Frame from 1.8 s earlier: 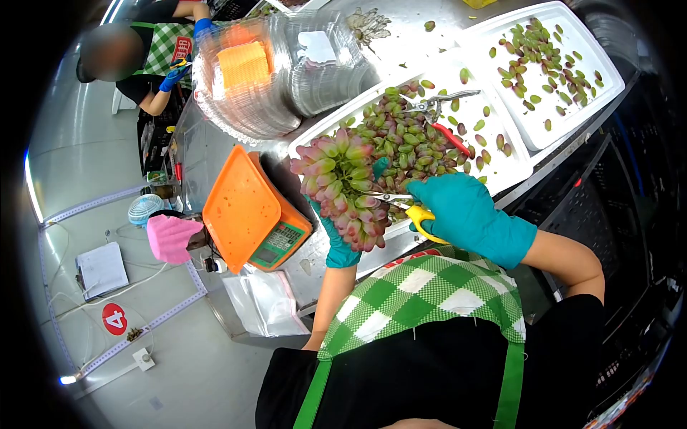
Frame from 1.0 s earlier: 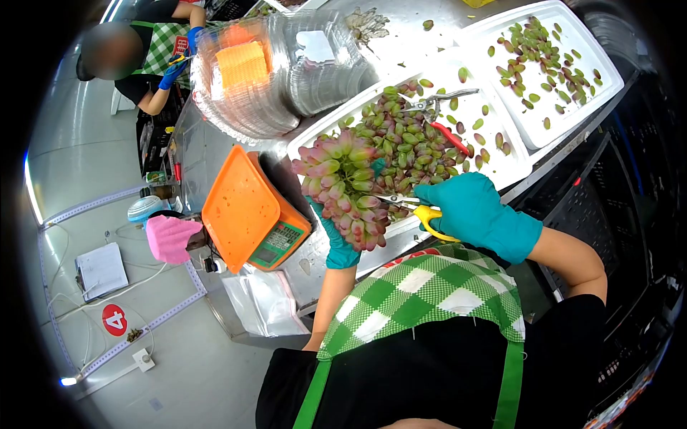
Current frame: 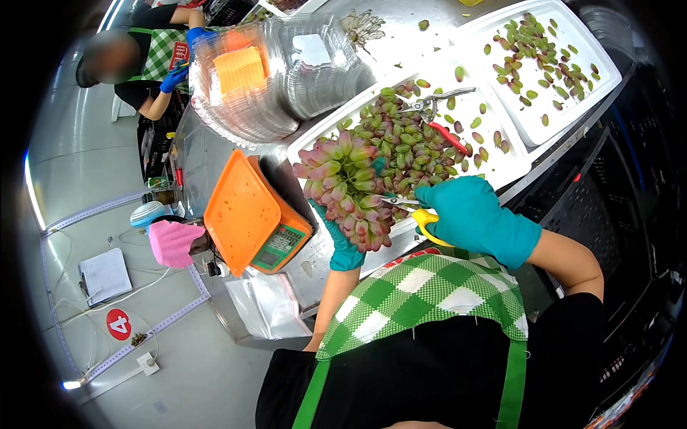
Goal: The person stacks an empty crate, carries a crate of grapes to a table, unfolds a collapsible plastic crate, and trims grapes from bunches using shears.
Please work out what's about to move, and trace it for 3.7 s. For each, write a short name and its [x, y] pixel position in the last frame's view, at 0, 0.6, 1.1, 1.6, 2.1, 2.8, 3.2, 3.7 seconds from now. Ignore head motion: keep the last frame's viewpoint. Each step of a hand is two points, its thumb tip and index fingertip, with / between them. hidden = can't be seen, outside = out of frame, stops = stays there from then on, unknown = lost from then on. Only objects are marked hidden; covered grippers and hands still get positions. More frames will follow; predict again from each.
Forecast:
yellow-handled scissors: [419, 212] [411, 212] [409, 209] [419, 206] [417, 190] [441, 188] [471, 196] [421, 179]
right hand: [421, 219]/[427, 202] [414, 223]/[416, 201] [412, 216]/[412, 195] [424, 215]/[422, 195] [422, 194]/[420, 176] [431, 211]/[421, 181] [473, 199]/[479, 187] [432, 183]/[430, 157]

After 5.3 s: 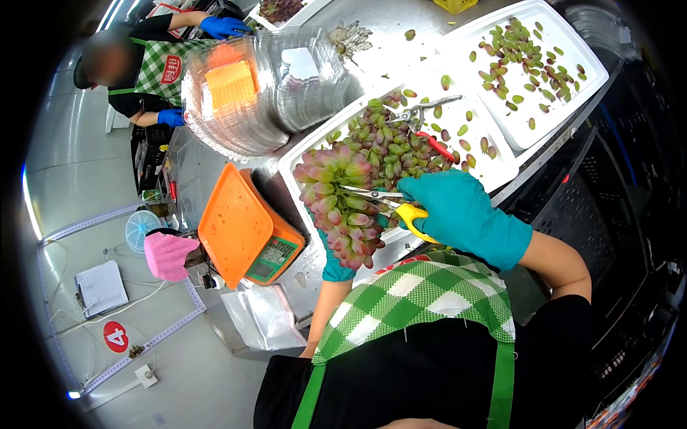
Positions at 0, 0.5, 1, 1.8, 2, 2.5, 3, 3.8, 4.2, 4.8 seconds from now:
bunch of pink-green grapes: hidden hidden hidden hidden hidden hidden hidden [357, 173] [336, 183] [311, 185]
yellow-handled scissors: [400, 206] [403, 201] [407, 198] [406, 212] [402, 220] [396, 215] [407, 204] [414, 164] [383, 178] [393, 210]
right hand: [407, 215]/[413, 195] [416, 211]/[434, 193] [410, 214]/[423, 198] [404, 234]/[413, 207] [401, 245]/[409, 228] [386, 238]/[407, 241] [400, 228]/[406, 227] [393, 165]/[385, 161] [367, 193]/[362, 162] [401, 212]/[368, 175]

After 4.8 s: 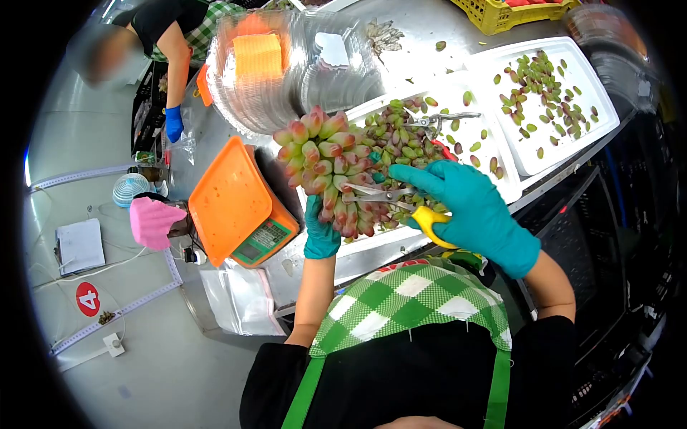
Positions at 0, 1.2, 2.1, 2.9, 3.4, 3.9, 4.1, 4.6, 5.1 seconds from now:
bunch of pink-green grapes: [327, 172] [362, 178] [347, 167] [336, 170] [327, 169] [329, 167] [332, 167] [327, 166] [337, 167]
yellow-handled scissors: [416, 209] [395, 202] [410, 191] [452, 174] [429, 207] [422, 211] [424, 212] [448, 199] [402, 196]
left hand: [307, 193]/[328, 164] [326, 190]/[353, 172] [320, 183]/[341, 163] [313, 182]/[336, 158] [308, 186]/[327, 158] [313, 191]/[333, 164] [316, 186]/[336, 161] [310, 187]/[335, 162] [319, 192]/[332, 171]
right hand: [422, 213]/[400, 171] [430, 188]/[419, 172] [452, 175]/[439, 158] [475, 171]/[465, 150] [442, 218]/[423, 185] [433, 217]/[416, 174] [430, 225]/[419, 187] [447, 219]/[410, 214] [437, 199]/[430, 179]

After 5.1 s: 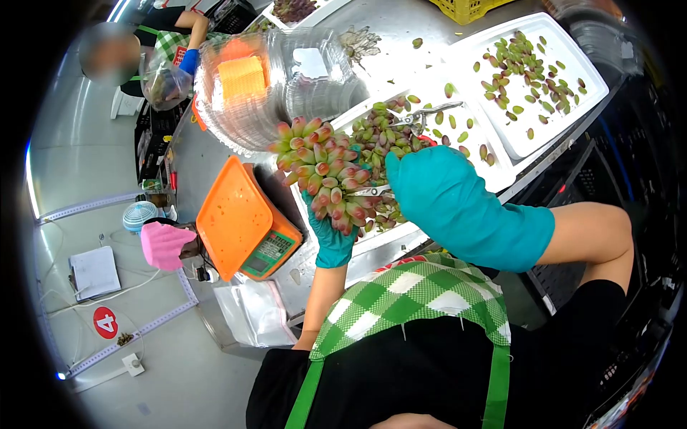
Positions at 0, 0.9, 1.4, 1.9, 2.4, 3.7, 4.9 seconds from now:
bunch of pink-green grapes: [323, 173] [337, 171] [332, 170] [312, 180] [315, 182] stops
yellow-handled scissors: [379, 191] [382, 191] [383, 191] [406, 207] [403, 206] [418, 210] [407, 207]
left hand: [309, 198]/[320, 178] [310, 191]/[337, 166] [311, 195]/[334, 167] [303, 201]/[324, 172] [304, 203]/[326, 173] [313, 207]/[327, 174] [327, 208]/[331, 174]
right hand: [414, 190]/[403, 171] [412, 194]/[403, 183] [423, 191]/[416, 181] [425, 212]/[437, 200] [422, 219]/[436, 203] [430, 219]/[440, 203] [421, 209]/[432, 197]

